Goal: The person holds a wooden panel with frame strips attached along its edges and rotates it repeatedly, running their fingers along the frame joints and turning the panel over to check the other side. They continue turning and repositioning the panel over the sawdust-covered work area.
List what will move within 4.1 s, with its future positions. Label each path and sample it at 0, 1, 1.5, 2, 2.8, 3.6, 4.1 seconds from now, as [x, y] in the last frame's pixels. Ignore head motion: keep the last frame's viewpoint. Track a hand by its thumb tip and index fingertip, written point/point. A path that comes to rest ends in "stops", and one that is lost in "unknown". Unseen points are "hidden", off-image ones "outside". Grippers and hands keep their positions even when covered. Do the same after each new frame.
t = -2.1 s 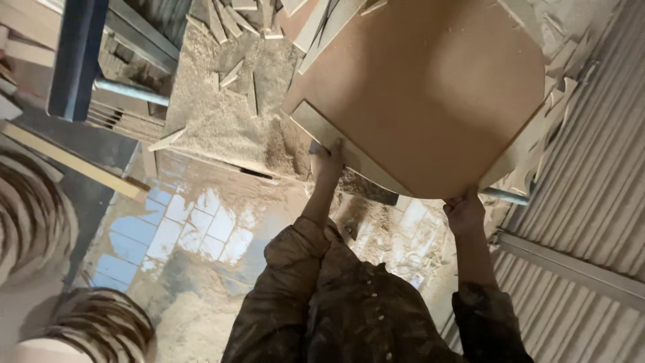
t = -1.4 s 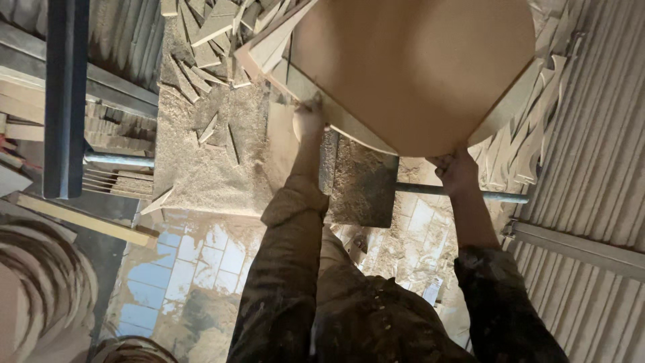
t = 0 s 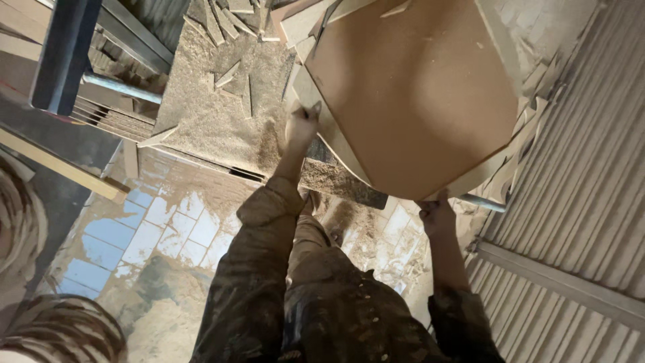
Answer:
round wooden panel with edge strips: [411, 91] [417, 72] [404, 100] [412, 99] [422, 79] [421, 85] [424, 88]
left hand: [320, 104]/[315, 117] [331, 74]/[323, 90] [317, 113]/[311, 127] [323, 116]/[319, 125] [334, 84]/[326, 87] [332, 101]/[326, 109] [331, 123]/[326, 138]
right hand: [446, 180]/[429, 186] [424, 160]/[407, 162] [413, 196]/[394, 199] [429, 186]/[417, 190] [423, 171]/[412, 169] [395, 177]/[389, 174] [405, 184]/[401, 184]

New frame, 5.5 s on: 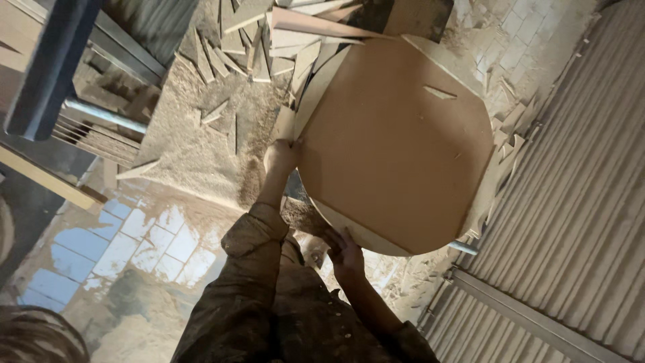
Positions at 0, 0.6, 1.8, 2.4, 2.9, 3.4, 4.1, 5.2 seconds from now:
round wooden panel with edge strips: [395, 144] [423, 155] outside outside outside stops
square wooden panel with edge strips: hidden hidden [172, 170] [172, 170] [172, 170] [172, 170] [184, 170] [191, 229]
left hand: [304, 136]/[296, 147] [306, 179]/[301, 193] outside outside outside outside outside outside
right hand: [347, 228]/[339, 220] [401, 226]/[401, 215] outside outside outside outside [90, 168]/[106, 138] [97, 239]/[120, 234]

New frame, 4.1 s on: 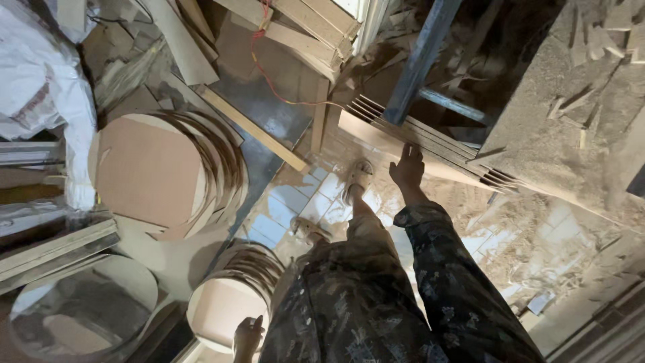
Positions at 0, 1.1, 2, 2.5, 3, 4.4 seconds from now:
square wooden panel with edge strips: [411, 153] [417, 210] [450, 311] [454, 287] [429, 226] [441, 138]
left hand: [264, 310]/[261, 321] [257, 270]/[245, 266] outside/[432, 352] outside outside [403, 278]/[424, 269]
right hand: [387, 158]/[407, 132] [405, 224]/[416, 221] outside outside outside [614, 318]/[604, 283]

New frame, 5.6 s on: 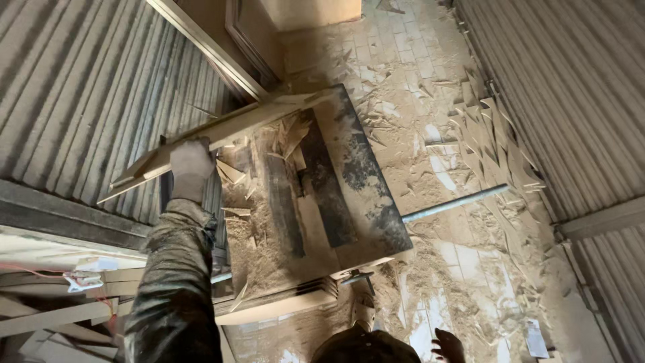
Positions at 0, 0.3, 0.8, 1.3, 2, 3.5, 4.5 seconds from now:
square wooden panel with edge strips: [227, 131] [217, 123] [364, 245] [441, 341] [469, 301] [463, 295] [464, 292]
left hand: [221, 148]/[206, 146] [191, 132]/[169, 134] [266, 330]/[269, 311] outside outside outside outside
right hand: [427, 314]/[428, 319] [444, 310]/[445, 319] [465, 288]/[452, 290] [556, 297]/[527, 293] [577, 292]/[557, 278] [573, 272]/[560, 269] [576, 257]/[559, 255]

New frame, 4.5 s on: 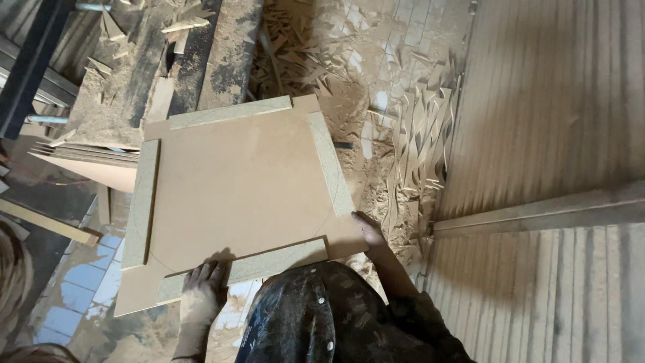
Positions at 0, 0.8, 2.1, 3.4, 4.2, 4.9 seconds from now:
square wooden panel with edge strips: [238, 197] [237, 175] [244, 98] [247, 91] [252, 85] [252, 30]
left hand: [224, 285]/[222, 261] [244, 270]/[243, 248] [198, 151]/[206, 163] [206, 151]/[214, 161] [210, 141]/[215, 154] [208, 71]/[214, 87]
right hand: [353, 212]/[346, 208] [335, 178]/[337, 182] [307, 130]/[325, 114] [314, 130]/[322, 115] [315, 124]/[329, 109] [315, 70]/[326, 57]

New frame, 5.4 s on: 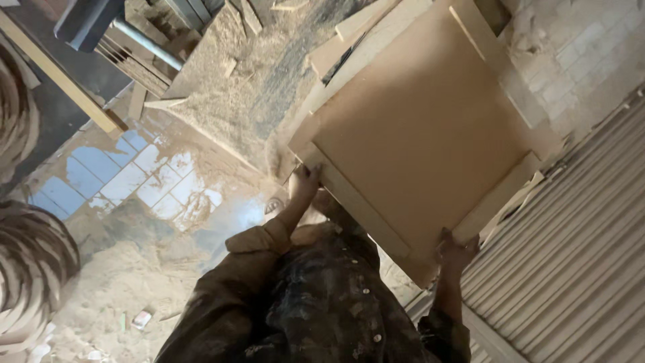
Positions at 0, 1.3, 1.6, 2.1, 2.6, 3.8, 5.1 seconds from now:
square wooden panel with edge strips: [421, 133] [409, 145] [412, 139] [432, 113] [435, 109] [409, 139] [417, 136]
left hand: [321, 163]/[317, 168] [326, 160]/[315, 169] [327, 156]/[316, 166] [348, 102]/[336, 112] [350, 102]/[339, 113] [327, 120]/[318, 134] [330, 125]/[321, 135]
right hand: [447, 224]/[470, 220] [422, 237]/[448, 234] [413, 236]/[432, 235] [422, 203]/[430, 205] [421, 198]/[431, 202] [390, 231]/[392, 226] [389, 230]/[395, 219]

